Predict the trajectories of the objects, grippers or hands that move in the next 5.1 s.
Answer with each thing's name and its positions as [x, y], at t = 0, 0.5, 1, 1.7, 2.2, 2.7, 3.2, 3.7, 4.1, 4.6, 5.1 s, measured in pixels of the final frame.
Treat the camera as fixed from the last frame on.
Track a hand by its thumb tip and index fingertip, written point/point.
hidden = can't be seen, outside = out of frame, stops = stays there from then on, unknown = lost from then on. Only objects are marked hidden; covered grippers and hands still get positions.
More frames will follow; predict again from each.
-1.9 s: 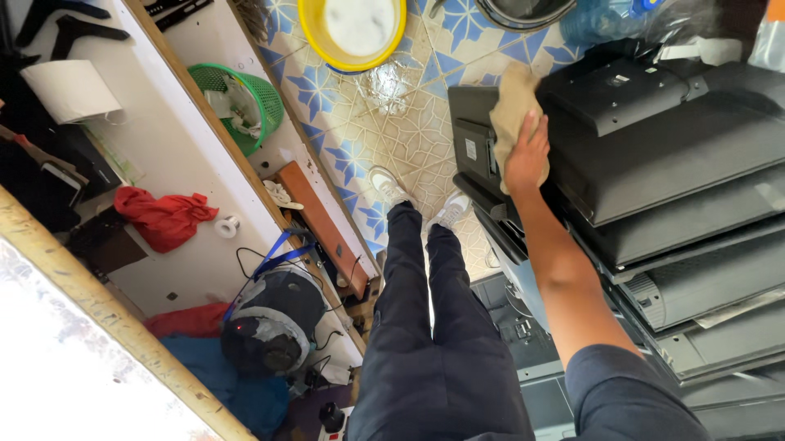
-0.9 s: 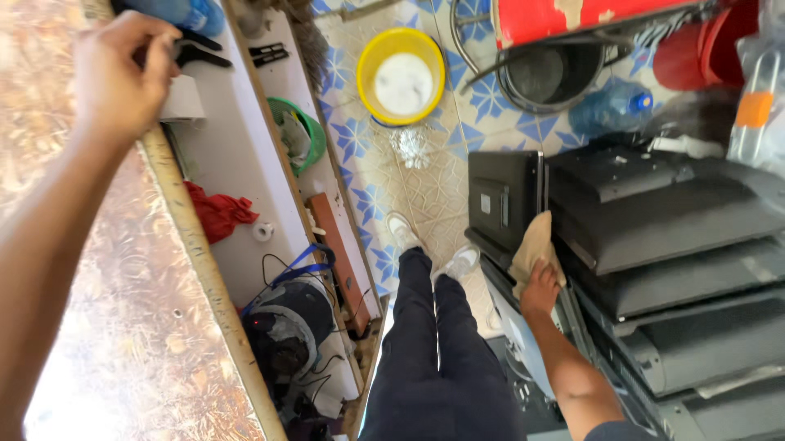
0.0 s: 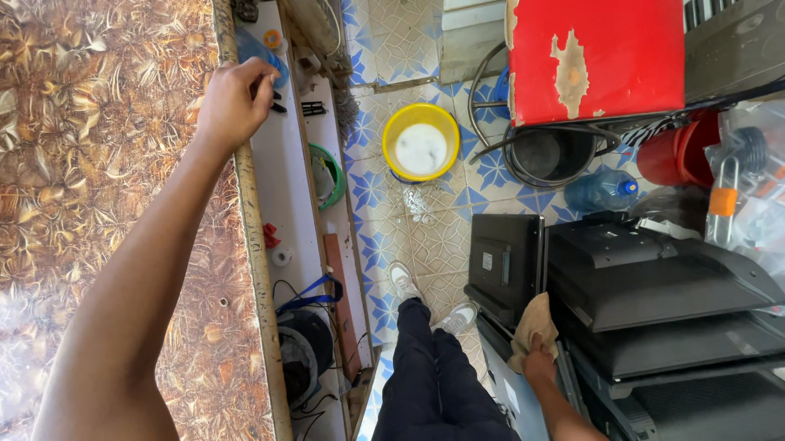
beige cleaning cloth: [534, 328] [532, 332] [530, 334] [528, 335] [526, 327] [524, 326] [523, 310] [523, 281] [524, 276] [524, 269] [517, 285]
right hand: [524, 361]/[539, 332] [529, 364]/[538, 334] [527, 362]/[537, 334] [534, 351]/[540, 335] [538, 334]/[541, 322] [538, 324]/[541, 317] [552, 290]/[545, 280] [554, 262]/[548, 252] [536, 261]/[547, 254] [537, 262]/[547, 246] [517, 298]/[528, 271]

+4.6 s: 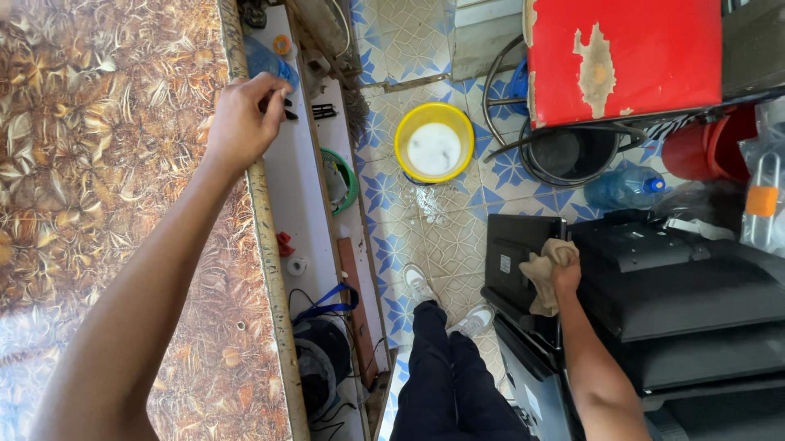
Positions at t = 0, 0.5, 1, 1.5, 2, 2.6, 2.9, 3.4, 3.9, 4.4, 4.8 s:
beige cleaning cloth: [546, 273] [539, 290] [514, 332] [505, 337] [495, 339] [496, 338] [496, 339] [455, 331] [381, 407] [367, 410] [363, 430]
right hand: [559, 266]/[570, 249] [539, 304]/[550, 275] [513, 348]/[514, 324] [512, 355]/[507, 332] [503, 355]/[502, 333] [503, 354]/[498, 331] [502, 353]/[499, 330] [474, 323]/[454, 333] outside outside outside

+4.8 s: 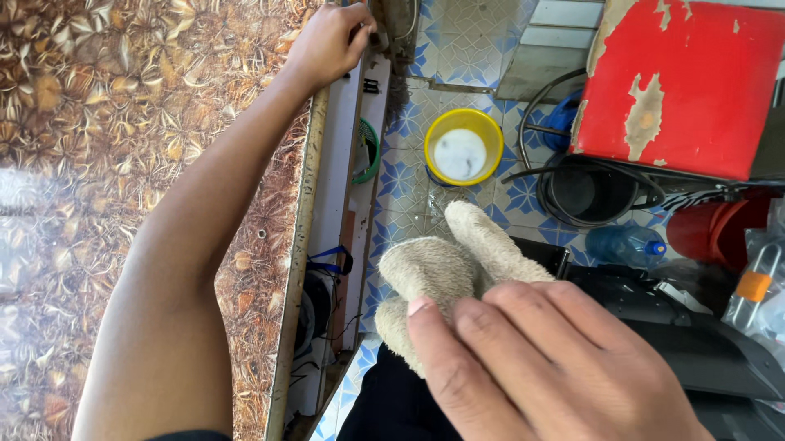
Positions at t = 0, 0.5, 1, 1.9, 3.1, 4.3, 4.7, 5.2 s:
beige cleaning cloth: [451, 272] [460, 298] [469, 326] [519, 371] [548, 269] [531, 251] [505, 253] [514, 249]
left hand: [371, 32]/[372, 38] [373, 30]/[373, 37] [372, 32]/[373, 36] [370, 72]/[361, 73] [551, 281]/[546, 258] [539, 244]/[534, 231] [508, 248]/[502, 245] [523, 241]/[512, 234]
right hand: [402, 328]/[421, 324] [468, 338]/[453, 329] [529, 390]/[483, 348] [537, 380]/[531, 361] [472, 308]/[468, 306] [555, 305]/[570, 311] stops

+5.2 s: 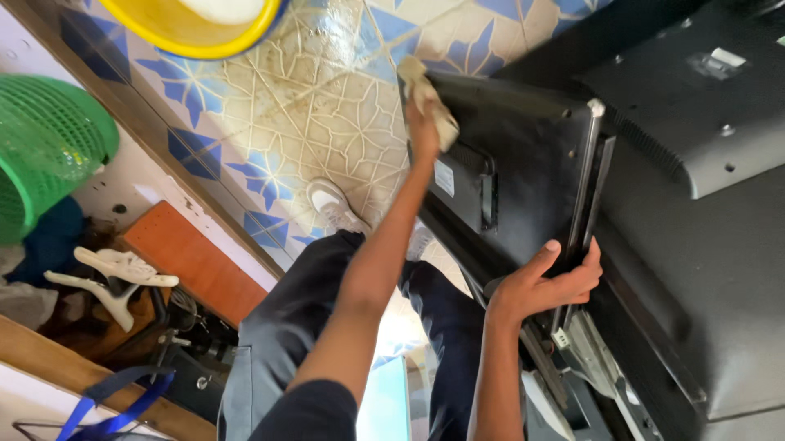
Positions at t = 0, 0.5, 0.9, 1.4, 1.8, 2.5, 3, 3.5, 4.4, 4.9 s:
beige cleaning cloth: [428, 107] [418, 165] [475, 184] [444, 194] [464, 228] [589, 371] outside outside [731, 347] outside
left hand: [434, 84]/[411, 71] [415, 153]/[407, 142] [475, 197]/[464, 170] [435, 174]/[417, 161] [457, 216]/[444, 210] [581, 376]/[577, 329] outside/[405, 422] outside/[327, 414] outside/[332, 418] outside/[326, 415]
right hand: [562, 252]/[595, 247] [570, 250]/[604, 246] [573, 254]/[606, 249] [578, 257]/[611, 252] [566, 258]/[606, 254] [547, 426]/[612, 383] outside unknown

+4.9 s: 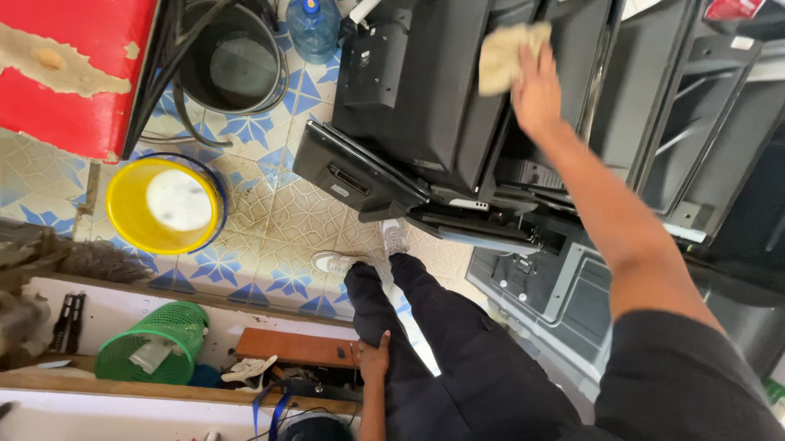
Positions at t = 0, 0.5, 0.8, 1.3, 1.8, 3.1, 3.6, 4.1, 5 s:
beige cleaning cloth: [509, 56] [509, 41] [496, 121] [487, 146] [523, 29] hidden [456, 198] [490, 140] [510, 136]
left hand: [389, 333]/[359, 342] [392, 335]/[361, 344] [393, 335]/[362, 344] [392, 337]/[362, 344] [394, 331]/[365, 342] [393, 332]/[367, 347] [419, 354]/[379, 363] [435, 360]/[393, 381] [450, 348]/[411, 361]
right hand: [517, 79]/[524, 44] [517, 50]/[530, 26] [486, 162]/[499, 132] [479, 178]/[498, 144] [491, 42]/[501, 9] unknown

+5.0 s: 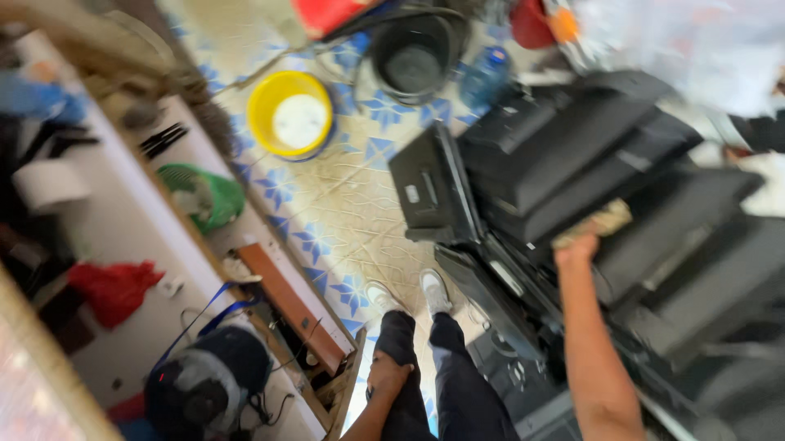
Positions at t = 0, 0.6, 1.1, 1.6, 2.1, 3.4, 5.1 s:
beige cleaning cloth: [595, 224] [678, 333] [682, 233] [664, 249] [648, 264] hidden hidden
left hand: [416, 371]/[375, 358] [430, 368]/[387, 360] [433, 368]/[385, 353] [431, 364]/[391, 356] [437, 363]/[394, 355] [430, 361]/[393, 358] [427, 356]/[393, 359]
right hand: [598, 219]/[586, 205] [653, 349]/[643, 351] [673, 223]/[716, 219] unknown

